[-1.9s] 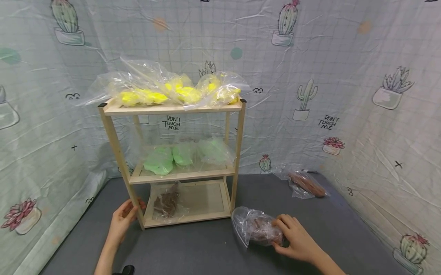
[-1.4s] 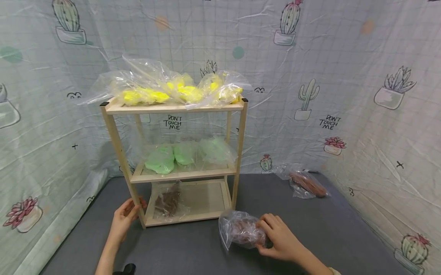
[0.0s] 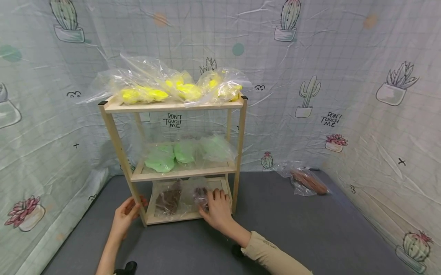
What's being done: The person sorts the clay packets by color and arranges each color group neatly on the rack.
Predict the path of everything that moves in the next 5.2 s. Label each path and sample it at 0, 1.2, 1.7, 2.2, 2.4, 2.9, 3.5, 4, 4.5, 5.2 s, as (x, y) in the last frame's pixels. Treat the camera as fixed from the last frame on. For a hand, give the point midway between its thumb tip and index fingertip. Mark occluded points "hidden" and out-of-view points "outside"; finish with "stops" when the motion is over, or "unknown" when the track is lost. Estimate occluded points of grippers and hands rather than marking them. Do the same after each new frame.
right hand: (202, 202) (195, 204) (196, 203) (197, 203) (198, 204) (205, 208) (252, 213) (293, 197) (310, 185) (314, 187)

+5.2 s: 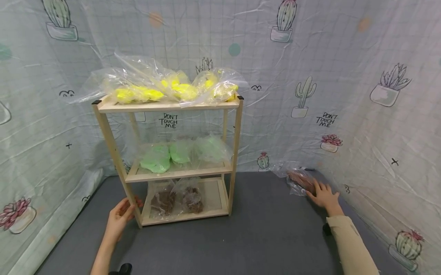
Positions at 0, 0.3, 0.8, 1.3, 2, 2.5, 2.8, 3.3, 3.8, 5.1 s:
clear bag with long brown clay: (302, 182) (302, 184) (303, 188) (302, 191) (301, 198) (299, 205) (293, 212) (287, 220) (274, 223) (217, 195)
right hand: (310, 187) (308, 191) (310, 196) (309, 198) (309, 206) (309, 213) (306, 220) (301, 229) (290, 232) (218, 203)

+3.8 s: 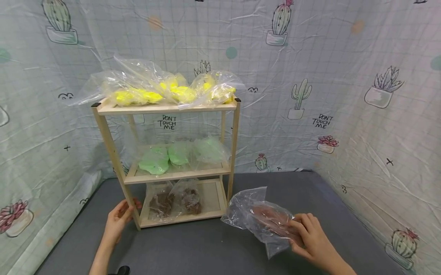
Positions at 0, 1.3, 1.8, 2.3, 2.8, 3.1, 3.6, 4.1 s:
clear bag with long brown clay: (271, 222) (215, 195) (211, 189) (212, 194) stops
right hand: (287, 231) (217, 204) (209, 196) (208, 202) (213, 209) (212, 206) (212, 209) (230, 221)

